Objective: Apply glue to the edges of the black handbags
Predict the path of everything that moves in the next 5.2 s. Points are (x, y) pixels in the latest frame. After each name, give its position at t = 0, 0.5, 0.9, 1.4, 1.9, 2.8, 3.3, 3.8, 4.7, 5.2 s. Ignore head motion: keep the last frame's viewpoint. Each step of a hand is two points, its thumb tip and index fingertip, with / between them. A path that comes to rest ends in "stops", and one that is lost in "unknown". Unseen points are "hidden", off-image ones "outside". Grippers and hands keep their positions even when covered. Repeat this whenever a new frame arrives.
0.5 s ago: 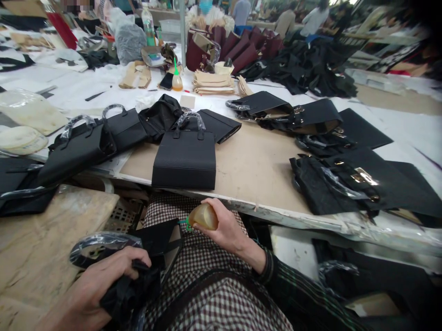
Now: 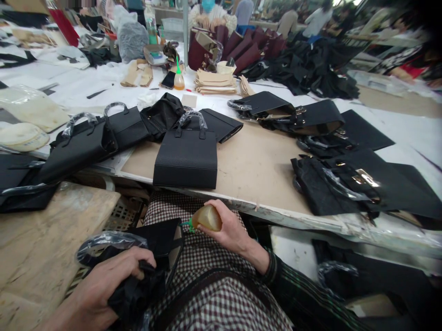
glue squeeze bottle with green nozzle: (207, 219) (212, 227) (213, 227) (214, 226) (215, 229) (222, 254) (224, 258) (232, 235) (223, 236) (216, 226)
black handbag with gold clasp: (146, 262) (147, 264) (145, 266) (146, 265) (149, 266) (149, 268) (151, 266) (155, 260) stops
left hand: (132, 282)/(140, 287) (132, 295)/(147, 296) (143, 305)/(155, 311) (140, 299)/(148, 306) (143, 299)/(155, 303) (138, 291)/(145, 286) (140, 288)/(148, 282) (149, 289)/(163, 286) (143, 289)/(163, 287) (139, 287)/(162, 274)
right hand: (199, 228)/(204, 209) (205, 233)/(210, 216) (207, 231)/(210, 218) (210, 227)/(214, 219) (211, 226)/(215, 225) (223, 248)/(216, 247) (226, 248)/(217, 253) (229, 232)/(229, 229) (218, 238)/(217, 229) (211, 229)/(214, 217)

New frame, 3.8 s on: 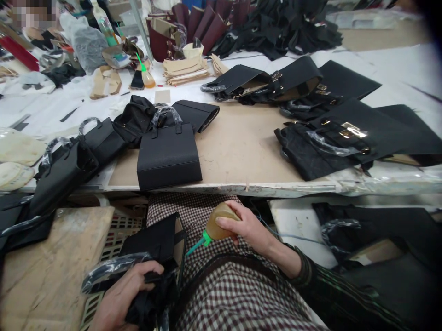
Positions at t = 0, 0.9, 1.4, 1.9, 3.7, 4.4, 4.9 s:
glue squeeze bottle with green nozzle: (221, 222) (213, 225) (208, 216) (225, 203) (181, 236) (182, 222) (197, 222)
black handbag with gold clasp: (151, 262) (150, 260) (150, 259) (138, 261) (143, 245) (153, 249) (150, 254)
left hand: (148, 290)/(161, 284) (144, 290)/(160, 285) (141, 290)/(158, 274) (113, 276)/(120, 264) (128, 213)/(126, 214) (152, 238)/(160, 212) (142, 220)/(147, 217)
right hand: (216, 220)/(219, 216) (207, 228)/(208, 219) (204, 220)/(206, 207) (226, 194)/(218, 202) (186, 214)/(167, 227) (187, 202)/(169, 212) (204, 200)/(180, 211)

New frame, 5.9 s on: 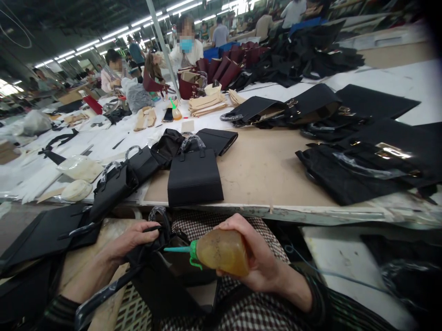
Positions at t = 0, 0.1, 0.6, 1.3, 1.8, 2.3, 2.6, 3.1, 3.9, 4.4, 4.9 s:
glue squeeze bottle with green nozzle: (222, 252) (218, 254) (226, 255) (229, 249) (243, 239) (233, 230) (236, 239) (236, 237) (242, 242) (236, 240) (238, 242)
black handbag with gold clasp: (169, 290) (169, 288) (171, 286) (173, 282) (176, 282) (177, 284) (176, 282) (178, 284) (179, 286) stops
left hand: (161, 231)/(165, 233) (161, 232)/(165, 232) (164, 231)/(168, 231) (167, 230)/(171, 233) (181, 226)/(180, 231) (189, 229)/(187, 232) (190, 228)/(188, 231) (189, 230)/(187, 230) (191, 230)/(191, 236) stops
right hand: (217, 277)/(220, 229) (215, 282)/(218, 231) (224, 272)/(229, 231) (227, 264)/(232, 229) (238, 252)/(240, 221) (228, 243)/(227, 215) (230, 253)/(228, 227) (231, 253)/(229, 227) (235, 254)/(236, 227) (233, 250)/(233, 224) (232, 254)/(232, 228)

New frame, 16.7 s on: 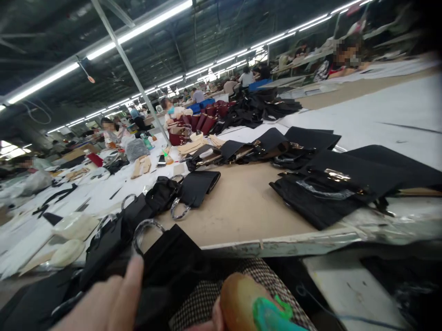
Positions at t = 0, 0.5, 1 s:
glue squeeze bottle with green nozzle: (247, 303) outside outside
right hand: (258, 284)/(226, 326) (229, 325)/outside (231, 320)/outside

